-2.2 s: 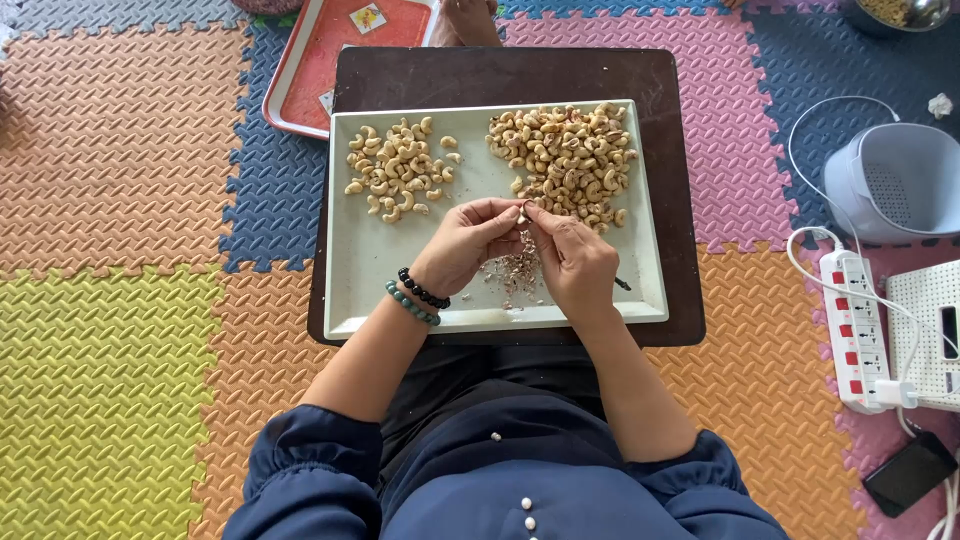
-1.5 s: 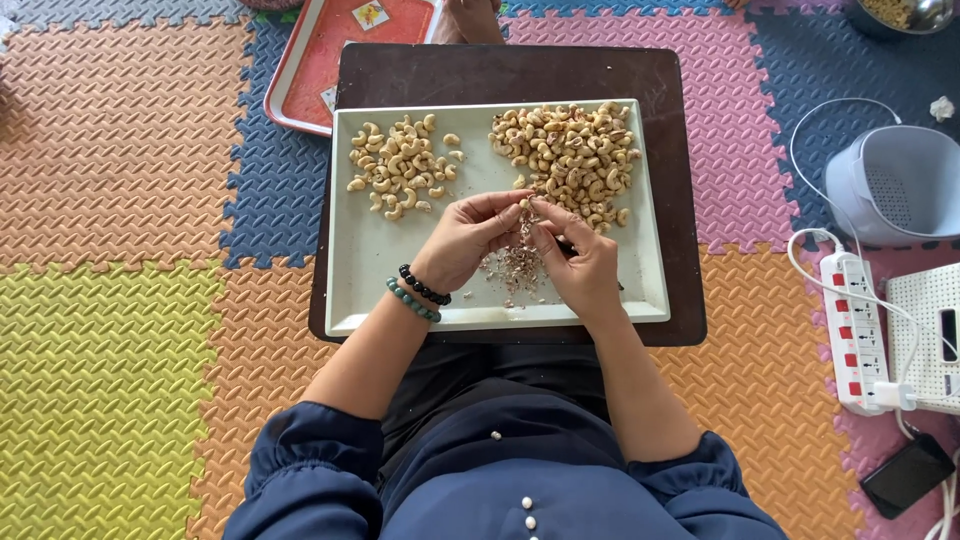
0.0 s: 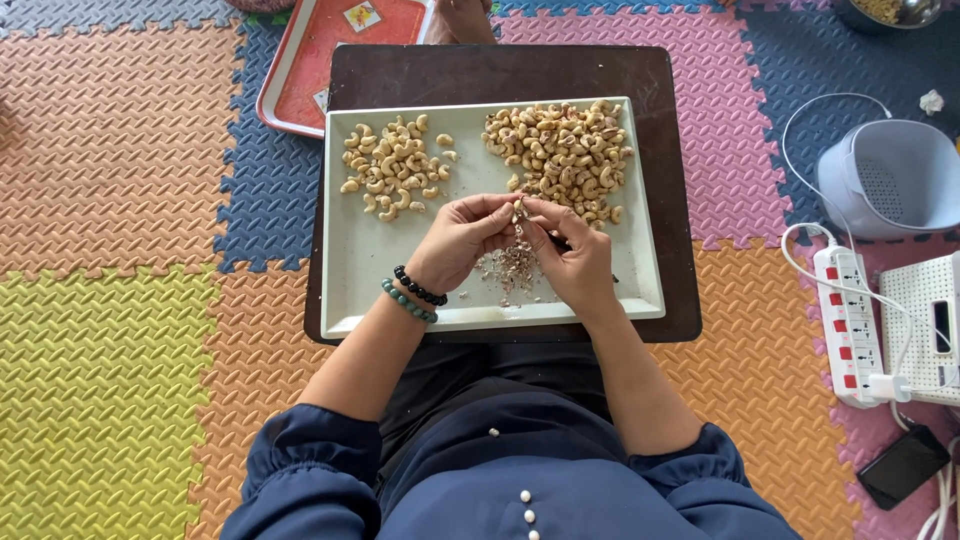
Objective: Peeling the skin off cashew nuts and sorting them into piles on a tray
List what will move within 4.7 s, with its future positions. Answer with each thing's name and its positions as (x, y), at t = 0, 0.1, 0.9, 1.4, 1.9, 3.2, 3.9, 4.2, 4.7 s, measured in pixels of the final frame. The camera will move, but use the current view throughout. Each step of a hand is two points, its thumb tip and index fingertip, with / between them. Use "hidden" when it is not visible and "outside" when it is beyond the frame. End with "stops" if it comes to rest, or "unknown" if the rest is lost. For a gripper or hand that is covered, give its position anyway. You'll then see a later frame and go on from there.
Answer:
left hand: (510, 204)/(517, 195) (510, 205)/(517, 197) (512, 210)/(519, 215) (518, 213)/(509, 198) (523, 224)/(512, 211) (507, 183)/(512, 169) (523, 218)/(518, 190) (523, 218)/(517, 193) (515, 217)/(514, 193)
right hand: (524, 224)/(525, 202) (525, 223)/(523, 204) (530, 222)/(525, 210) (537, 221)/(534, 201) (531, 224)/(529, 208) (551, 213)/(544, 195) (531, 221)/(529, 203) stops

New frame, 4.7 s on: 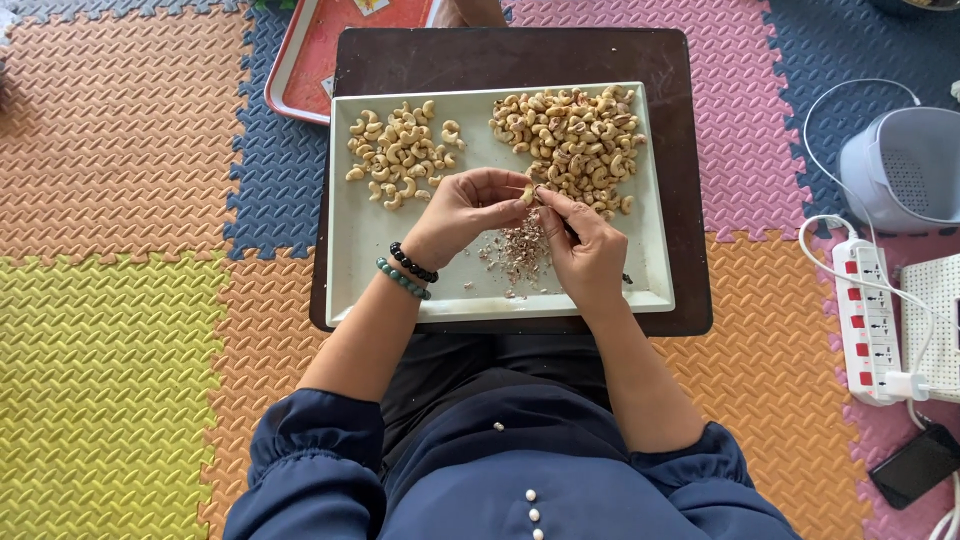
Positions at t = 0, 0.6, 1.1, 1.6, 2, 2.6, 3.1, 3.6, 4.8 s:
left hand: (523, 206)/(522, 182) (524, 208)/(527, 183) (523, 204)/(519, 179) (523, 203)/(521, 187) (529, 215)/(523, 189) (530, 217)/(521, 193) (522, 219)/(520, 198) (430, 154)/(432, 117) (529, 199)/(534, 176)

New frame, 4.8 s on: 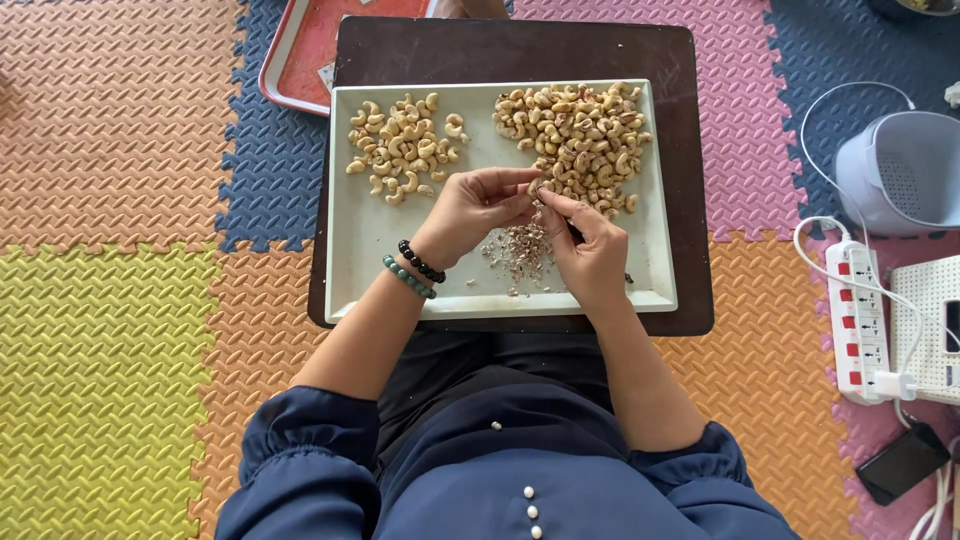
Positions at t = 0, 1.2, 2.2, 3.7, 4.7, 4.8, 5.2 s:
left hand: (529, 198)/(534, 174) (527, 201)/(529, 181) (524, 199)/(531, 182) (526, 210)/(526, 190) stops

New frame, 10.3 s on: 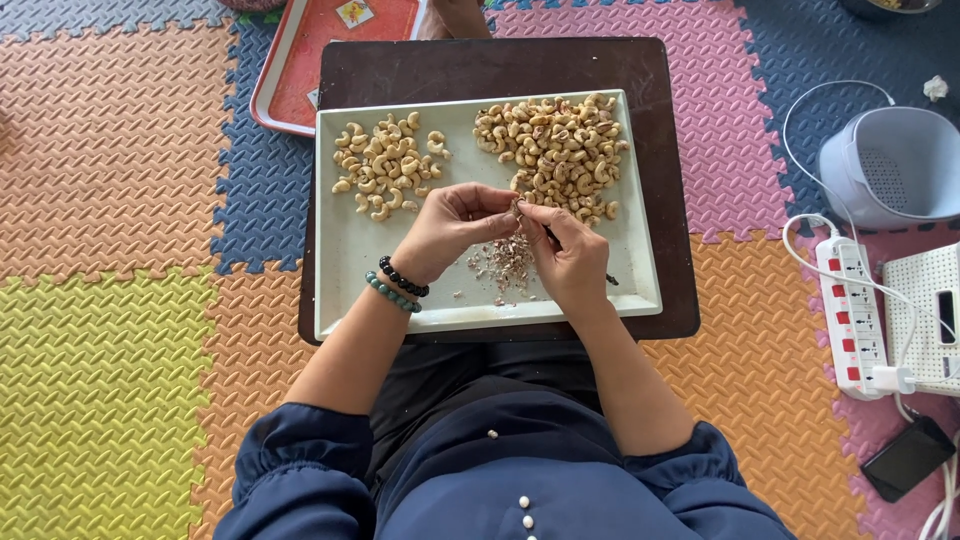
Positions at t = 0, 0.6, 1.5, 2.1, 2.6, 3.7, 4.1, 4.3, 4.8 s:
left hand: (514, 221)/(512, 198) (516, 228)/(506, 169) (514, 219)/(511, 191) (512, 220)/(509, 192) (513, 218)/(512, 191) (514, 226)/(505, 196) (518, 234)/(512, 204) (519, 225)/(512, 201) (505, 206)/(509, 184)

